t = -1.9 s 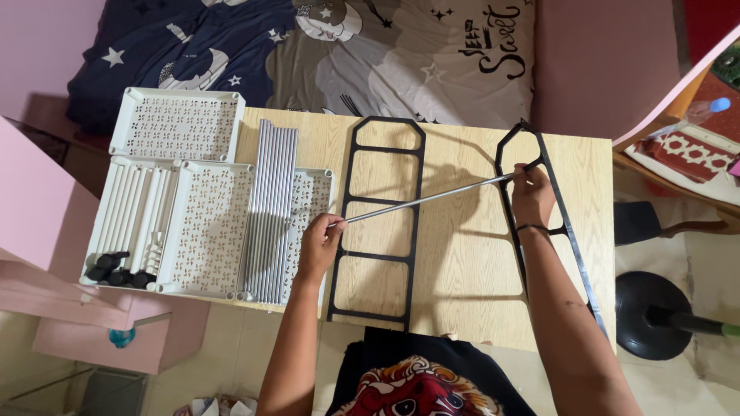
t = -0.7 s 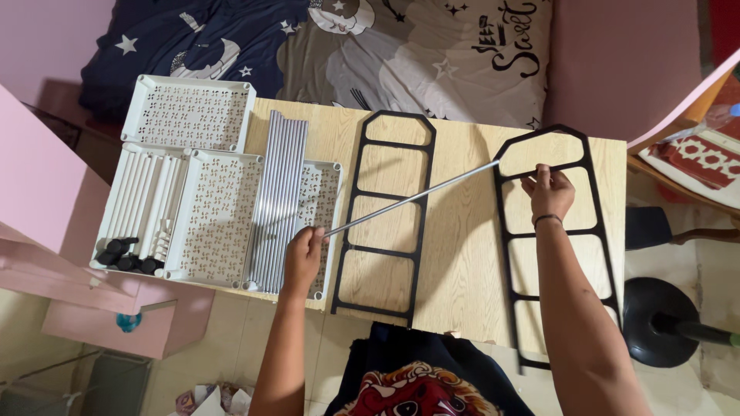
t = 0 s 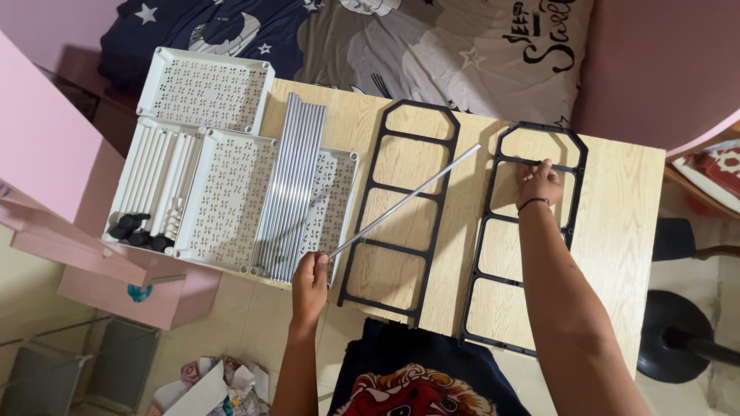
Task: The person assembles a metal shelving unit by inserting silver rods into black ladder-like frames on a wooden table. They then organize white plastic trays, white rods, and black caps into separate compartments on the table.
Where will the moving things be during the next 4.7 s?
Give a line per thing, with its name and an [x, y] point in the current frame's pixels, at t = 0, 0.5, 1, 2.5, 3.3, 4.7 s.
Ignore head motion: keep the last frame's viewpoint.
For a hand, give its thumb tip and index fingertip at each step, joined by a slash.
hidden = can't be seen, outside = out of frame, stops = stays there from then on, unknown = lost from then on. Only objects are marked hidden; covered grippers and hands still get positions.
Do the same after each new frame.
silver metal rod: [402, 202] [354, 194] [340, 199] [320, 192] hidden hidden
black ladder-like frame: [401, 205] [401, 205] [401, 205] [401, 205] [401, 205] [415, 199]
left hand: [323, 256]/[325, 260] [307, 271]/[308, 267] [303, 274]/[306, 274] [280, 312]/[277, 306] [387, 305]/[391, 289] [408, 303]/[409, 296]
right hand: [551, 159]/[538, 164] [411, 189]/[410, 181] [338, 191]/[353, 178] [317, 204]/[327, 189] [493, 312]/[507, 284] [512, 302]/[525, 278]

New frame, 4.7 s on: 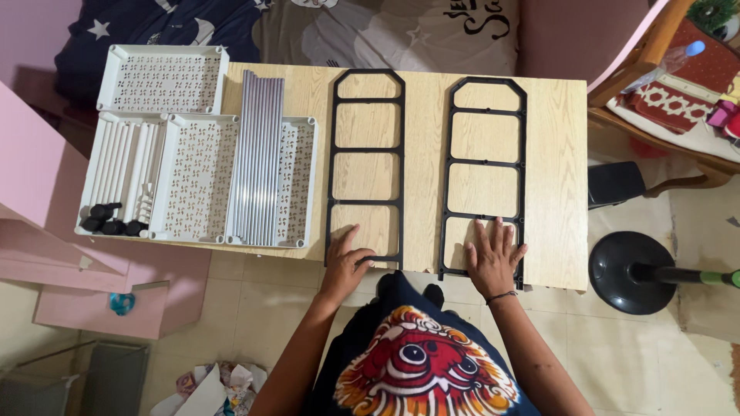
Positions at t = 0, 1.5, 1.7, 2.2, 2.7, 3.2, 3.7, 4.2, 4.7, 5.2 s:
black ladder-like frame: [484, 173] [484, 173] [484, 173] [495, 180] [501, 178] [505, 178] [509, 180] [513, 181] [535, 182] [540, 181]
black ladder-like frame: [367, 164] [512, 178] [510, 179] [516, 179] [521, 178] [526, 177] [525, 178] [527, 179] [544, 179] [545, 178]
left hand: [372, 262]/[372, 255] [490, 258]/[487, 240] [465, 241]/[451, 220] [471, 244]/[463, 223] [472, 242]/[463, 222] [470, 236]/[463, 216] [471, 241]/[462, 218] [472, 238]/[464, 222] [498, 244]/[487, 226] [500, 243]/[487, 225]
right hand: [469, 245]/[479, 222] [544, 255]/[557, 233] [538, 258]/[564, 238] [542, 262]/[557, 239] [546, 263]/[555, 242] [540, 267]/[555, 245] [544, 262]/[555, 244] [548, 256]/[555, 243] [574, 255]/[578, 242] [573, 253]/[579, 242]

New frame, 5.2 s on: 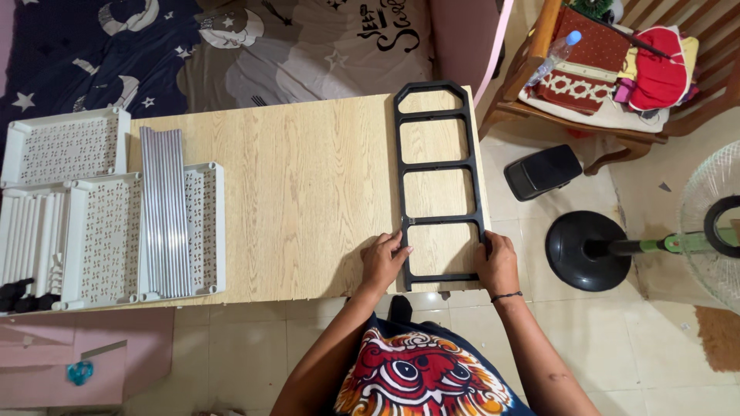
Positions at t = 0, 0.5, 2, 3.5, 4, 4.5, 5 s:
white tray holding silver rods: [183, 231] [183, 231] [198, 236] [345, 214] [365, 210] stops
left hand: [411, 248]/[400, 232] [374, 259]/[371, 240] [162, 282]/[156, 265] [303, 252]/[300, 234] [323, 249]/[320, 232] [327, 251]/[326, 233] [265, 267]/[261, 248]
right hand: [483, 245]/[488, 233] [469, 245]/[483, 224] [236, 273]/[242, 246] [383, 256]/[387, 252] [404, 258]/[407, 248] [410, 258]/[412, 253] [396, 266]/[406, 242]

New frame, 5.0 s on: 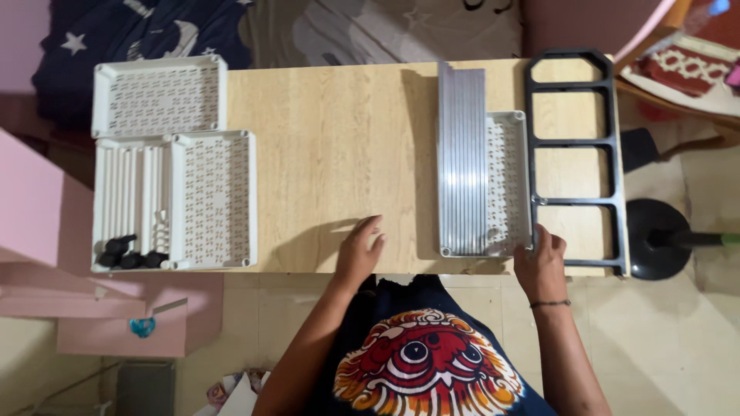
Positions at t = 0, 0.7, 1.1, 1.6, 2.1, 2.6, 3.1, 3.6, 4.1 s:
empty white perforated tray: [213, 200] [203, 201] [237, 204] [306, 195] [359, 191] [379, 188] stops
white tray holding white rods and black casters: [133, 203] [133, 203] [133, 203] [133, 203] [133, 203] [133, 203] [133, 203] [133, 203] [164, 205]
left hand: [384, 236]/[378, 215] [256, 248]/[238, 227] [291, 248]/[280, 220] [342, 240]/[347, 217] [392, 245]/[400, 215] [407, 247]/[415, 217] [381, 244]/[385, 222] [179, 228]/[167, 212] [115, 218]/[107, 207]
right hand: [520, 244]/[537, 221] [335, 262]/[337, 241] [316, 254]/[318, 230] [347, 252]/[354, 230] [399, 251]/[408, 223] [411, 252]/[420, 227] [412, 254]/[418, 226] [419, 257]/[437, 233] [329, 235]/[345, 215]

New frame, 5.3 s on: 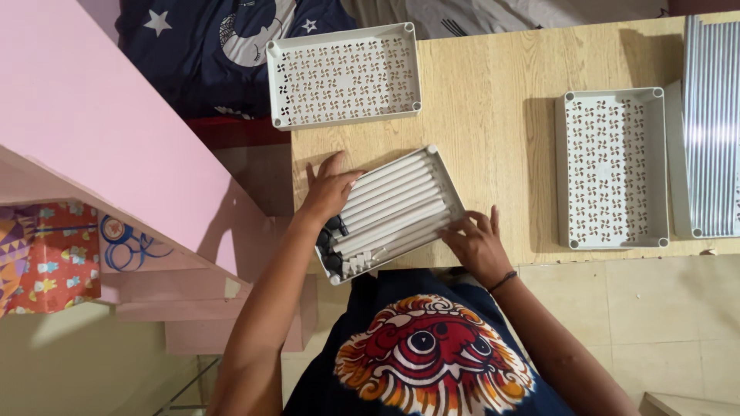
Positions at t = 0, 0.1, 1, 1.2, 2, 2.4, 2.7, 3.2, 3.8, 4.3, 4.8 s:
white tray holding white rods and black casters: [388, 214] [388, 214] [392, 210] [393, 208] [404, 203] [411, 197] [410, 202] [419, 198] stops
empty white perforated tray: [343, 76] [343, 76] [356, 78] [373, 86] [393, 93] [404, 90] stops
small white plastic hook: hidden hidden hidden hidden hidden hidden [392, 239] [392, 239] [393, 238] [389, 193] [368, 121]
left hand: [349, 185]/[362, 175] [358, 178]/[371, 170] [380, 140]/[373, 114] [399, 149]/[392, 123] [413, 155]/[411, 127] [377, 230]/[379, 224] [363, 242]/[363, 236] [369, 246]/[368, 242] [386, 242]/[388, 242] [385, 202]/[380, 198] [363, 131]/[362, 128]
right hand: [447, 240]/[438, 233] [443, 247]/[435, 239] [440, 251]/[435, 245] [444, 250]/[438, 245] [455, 246]/[450, 238] [460, 244]/[455, 233] [460, 245]/[457, 238] [420, 246]/[422, 242] [408, 250]/[401, 238] [399, 198]/[401, 191] [371, 118]/[369, 113]

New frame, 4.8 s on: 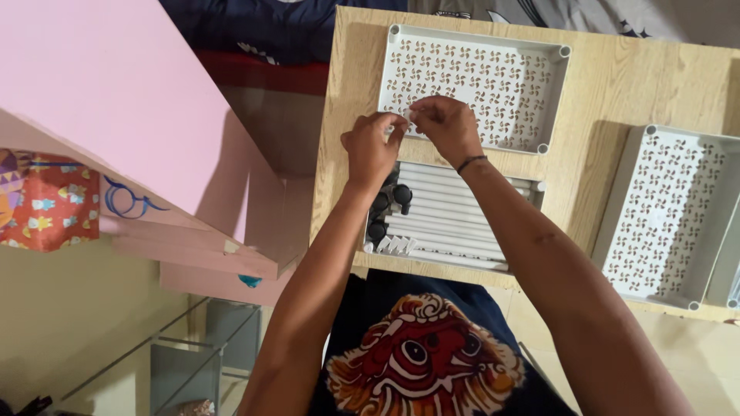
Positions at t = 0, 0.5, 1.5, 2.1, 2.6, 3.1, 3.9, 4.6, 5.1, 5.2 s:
small white plastic hook: [409, 119] [400, 120] [382, 122] stops
small white plastic hook: hidden hidden [403, 251] [397, 256] [400, 234] [401, 137] [400, 123] [399, 122] [394, 123] [393, 123]
left hand: [402, 130]/[402, 126] [399, 132]/[396, 124] [374, 188]/[369, 185] [397, 263]/[389, 258] [402, 248]/[396, 244] [401, 152]/[400, 149] [400, 131]/[397, 130] [381, 144]/[379, 142] [368, 181]/[366, 178] [365, 184]/[364, 180]
right hand: [414, 116]/[413, 109] [408, 120]/[408, 114] [419, 152]/[422, 149] [405, 255]/[406, 246] [405, 239]/[410, 228] [406, 136]/[411, 131] [404, 120]/[407, 117] stops

